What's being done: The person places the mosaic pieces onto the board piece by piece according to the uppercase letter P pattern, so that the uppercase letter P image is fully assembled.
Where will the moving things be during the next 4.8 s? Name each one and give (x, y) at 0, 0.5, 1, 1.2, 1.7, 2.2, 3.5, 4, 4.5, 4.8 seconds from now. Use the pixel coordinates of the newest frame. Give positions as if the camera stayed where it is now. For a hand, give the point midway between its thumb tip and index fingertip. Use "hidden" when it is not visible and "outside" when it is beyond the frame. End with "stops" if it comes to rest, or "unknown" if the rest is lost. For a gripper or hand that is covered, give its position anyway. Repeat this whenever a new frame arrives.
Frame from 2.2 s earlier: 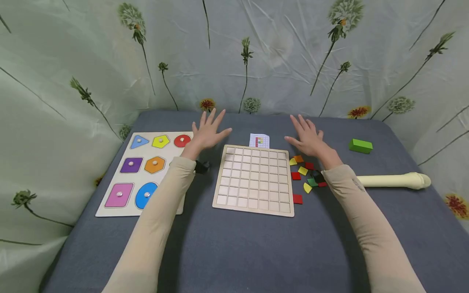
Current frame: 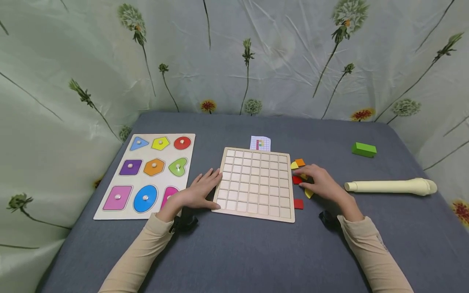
red square tile: (297, 180) (297, 180) (297, 177) (293, 175) (286, 172) (276, 168) (255, 164) (249, 162) stops
right hand: (296, 180) (297, 182) (296, 178) (293, 175) (283, 174) (273, 170) (252, 165) (246, 164) (246, 164) (250, 164)

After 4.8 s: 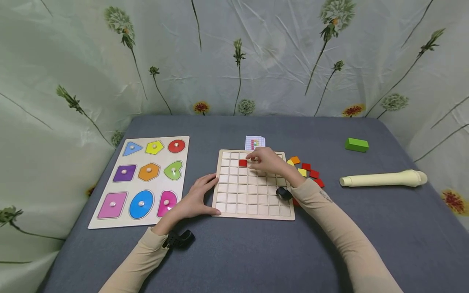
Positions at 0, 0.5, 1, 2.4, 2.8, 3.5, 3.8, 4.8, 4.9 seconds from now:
red square tile: (295, 203) (295, 203) (295, 203) (295, 203) (297, 200) (298, 200) (298, 198) (278, 185) (276, 183)
right hand: (246, 164) (257, 166) (270, 172) (293, 196) (294, 203) (297, 203) (297, 202) (276, 188) (274, 186)

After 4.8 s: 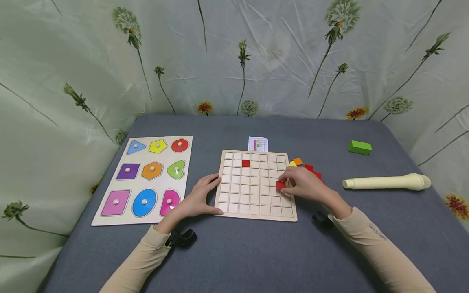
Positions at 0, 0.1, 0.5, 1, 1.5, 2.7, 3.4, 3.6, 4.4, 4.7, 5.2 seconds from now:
red square tile: (281, 186) (279, 184) (270, 179) (263, 176) (255, 171) (246, 170) stops
right hand: (278, 189) (276, 187) (267, 182) (260, 177) (252, 174) (242, 172) (248, 171) (253, 171) (271, 170) (276, 168) (287, 168)

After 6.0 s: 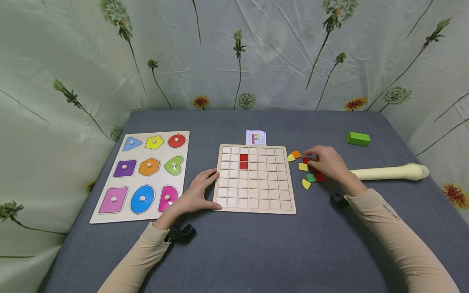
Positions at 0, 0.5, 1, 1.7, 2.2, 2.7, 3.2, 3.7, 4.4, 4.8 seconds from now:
red square tile: (306, 160) (307, 160) (307, 161) (303, 159) (296, 161) (288, 163) (277, 166) (266, 168) (253, 170) (249, 173)
right hand: (305, 159) (309, 161) (309, 161) (304, 160) (296, 162) (288, 165) (278, 167) (267, 169) (253, 172) (249, 174)

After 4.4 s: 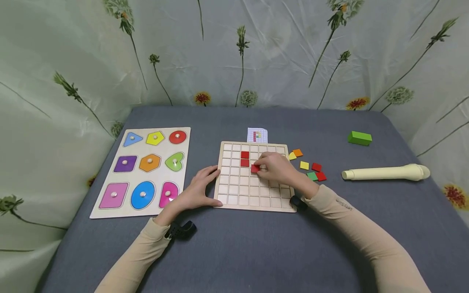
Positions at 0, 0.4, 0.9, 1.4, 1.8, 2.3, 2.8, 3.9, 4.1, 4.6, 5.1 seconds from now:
red square tile: (255, 168) (251, 171) (246, 171) stops
right hand: (254, 170) (250, 172) (245, 172) (244, 174) (251, 171) (265, 170) (278, 169) (309, 165) (313, 165) (317, 168) (316, 167)

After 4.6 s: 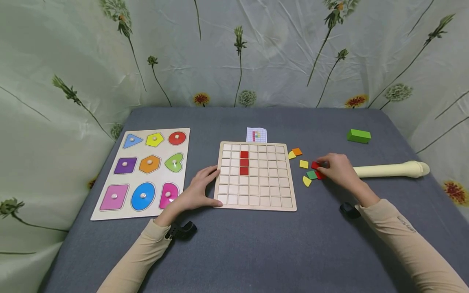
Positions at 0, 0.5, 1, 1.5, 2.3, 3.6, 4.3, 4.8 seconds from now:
red square tile: (315, 165) (314, 164) (312, 163) (305, 163) (293, 166) (266, 172) (255, 178) (249, 179)
right hand: (317, 166) (316, 166) (313, 165) (307, 165) (293, 168) (265, 175) (254, 179) (250, 182)

